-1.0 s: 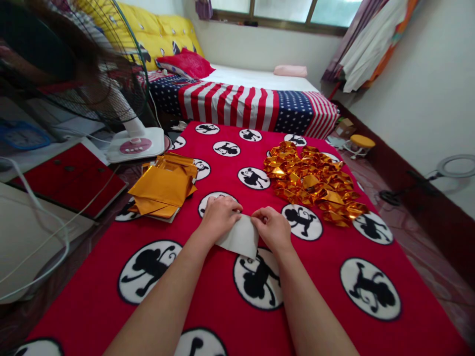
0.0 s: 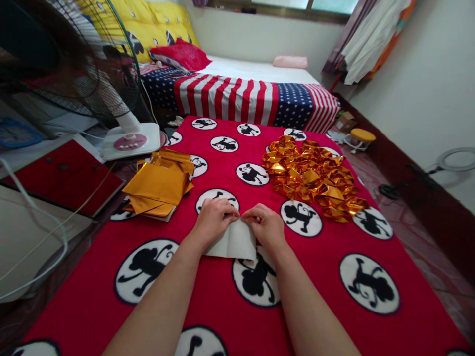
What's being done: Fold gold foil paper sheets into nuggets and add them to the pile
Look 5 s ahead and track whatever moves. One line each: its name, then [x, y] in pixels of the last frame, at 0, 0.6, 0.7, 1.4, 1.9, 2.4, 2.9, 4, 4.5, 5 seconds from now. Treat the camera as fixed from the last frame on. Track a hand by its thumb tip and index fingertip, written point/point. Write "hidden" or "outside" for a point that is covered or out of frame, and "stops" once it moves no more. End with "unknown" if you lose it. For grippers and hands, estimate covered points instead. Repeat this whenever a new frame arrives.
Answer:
left hand: [235, 217]/[239, 218] [234, 217]/[238, 219] [235, 217]/[239, 219] [236, 218]/[243, 218] [232, 217]/[245, 218] stops
right hand: [246, 217]/[242, 218] [251, 217]/[245, 219] [251, 217]/[246, 218] [254, 218]/[248, 219] [254, 218]/[247, 219] [258, 219]/[253, 220] [259, 220]/[253, 222] [259, 215]/[255, 217] [257, 219]/[255, 219] [258, 219]/[257, 222]

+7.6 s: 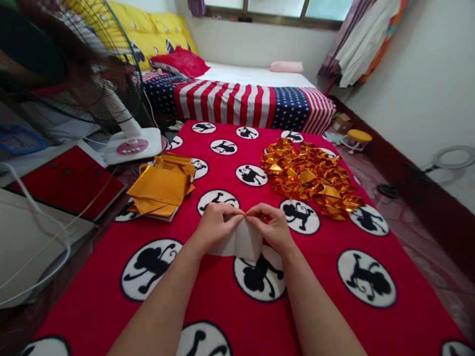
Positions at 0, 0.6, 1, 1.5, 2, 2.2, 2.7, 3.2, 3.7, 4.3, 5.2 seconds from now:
left hand: [241, 217]/[246, 216] [239, 219]/[242, 220] [240, 221]/[243, 221] [239, 219]/[239, 228] [242, 218]/[241, 227] [242, 220]/[243, 225] [245, 213]/[235, 229] [245, 213]/[236, 227] [242, 215]/[240, 225] [242, 214]/[241, 219] [238, 212]/[237, 217]

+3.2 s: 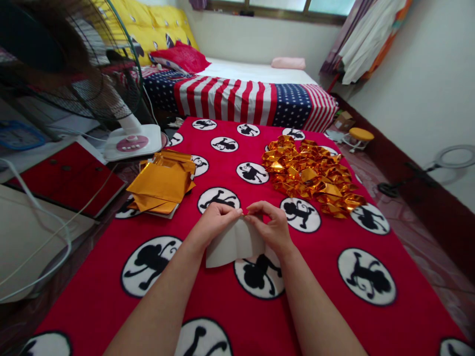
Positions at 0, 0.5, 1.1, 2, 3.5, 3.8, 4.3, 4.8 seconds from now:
gold foil paper sheet with white back: [237, 243] [236, 241] [238, 236] [234, 234] [236, 236] [236, 236] [237, 239] [235, 233]
left hand: [245, 211]/[237, 225] [243, 213]/[240, 223] [243, 212]/[241, 217] [239, 210]/[237, 215] [238, 212]/[239, 216] [240, 214]/[239, 217] [241, 216]/[242, 220] [237, 211]/[236, 215]
right hand: [247, 216]/[248, 214] [246, 217]/[247, 215] [247, 214]/[248, 219] [247, 215]/[249, 215] [253, 213]/[256, 219] [253, 213]/[256, 219] [245, 219]/[246, 223] [254, 212]/[255, 217]

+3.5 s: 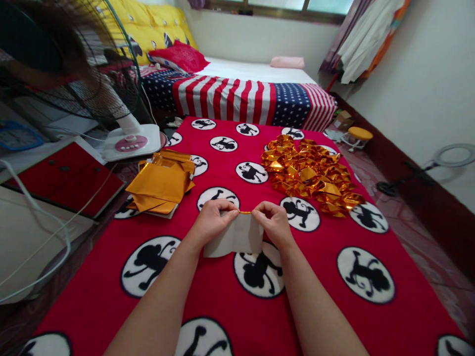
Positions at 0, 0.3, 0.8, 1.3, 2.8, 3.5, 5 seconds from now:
gold foil paper sheet with white back: [236, 235] [236, 235] [237, 239] [234, 232] [253, 215] [254, 190] [251, 191]
left hand: [237, 212]/[239, 215] [239, 214]/[239, 217] [241, 216]/[241, 219] [236, 211]/[236, 215] [239, 210]/[233, 216] [247, 203]/[244, 207] [243, 199]/[240, 208]
right hand: [253, 212]/[256, 218] [252, 213]/[255, 219] [244, 218]/[246, 223] [253, 212]/[254, 216] [261, 201]/[260, 194] [244, 207]/[246, 211] [247, 207]/[246, 213]

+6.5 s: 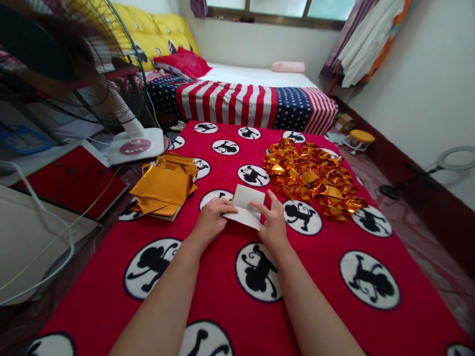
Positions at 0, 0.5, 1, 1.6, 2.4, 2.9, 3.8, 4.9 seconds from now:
left hand: [227, 215]/[240, 214] [234, 215]/[237, 212] [232, 208]/[234, 203] [232, 210]/[230, 198] [232, 202]/[232, 200] [232, 202]/[232, 202] [233, 202]/[232, 203] [235, 203]/[233, 212]
right hand: [259, 217]/[250, 204] [254, 217]/[248, 217] [256, 207]/[255, 210] [254, 205]/[264, 192] [259, 200]/[259, 208] [260, 199]/[262, 211] [257, 200]/[256, 207] [264, 197]/[263, 203]

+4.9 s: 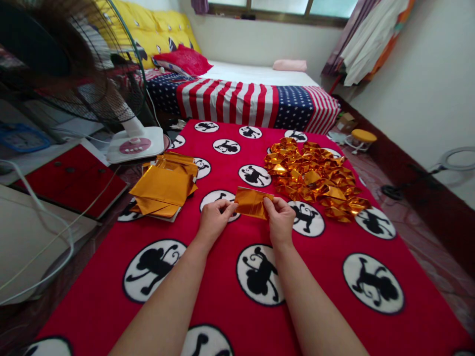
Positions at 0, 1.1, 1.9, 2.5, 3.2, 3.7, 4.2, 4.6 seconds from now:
right hand: [266, 198]/[265, 204] [265, 198]/[263, 203] [266, 198]/[264, 201] [266, 197]/[263, 201] [267, 198]/[265, 202] [271, 198]/[267, 199] [248, 203]/[246, 213] [259, 201]/[260, 216]

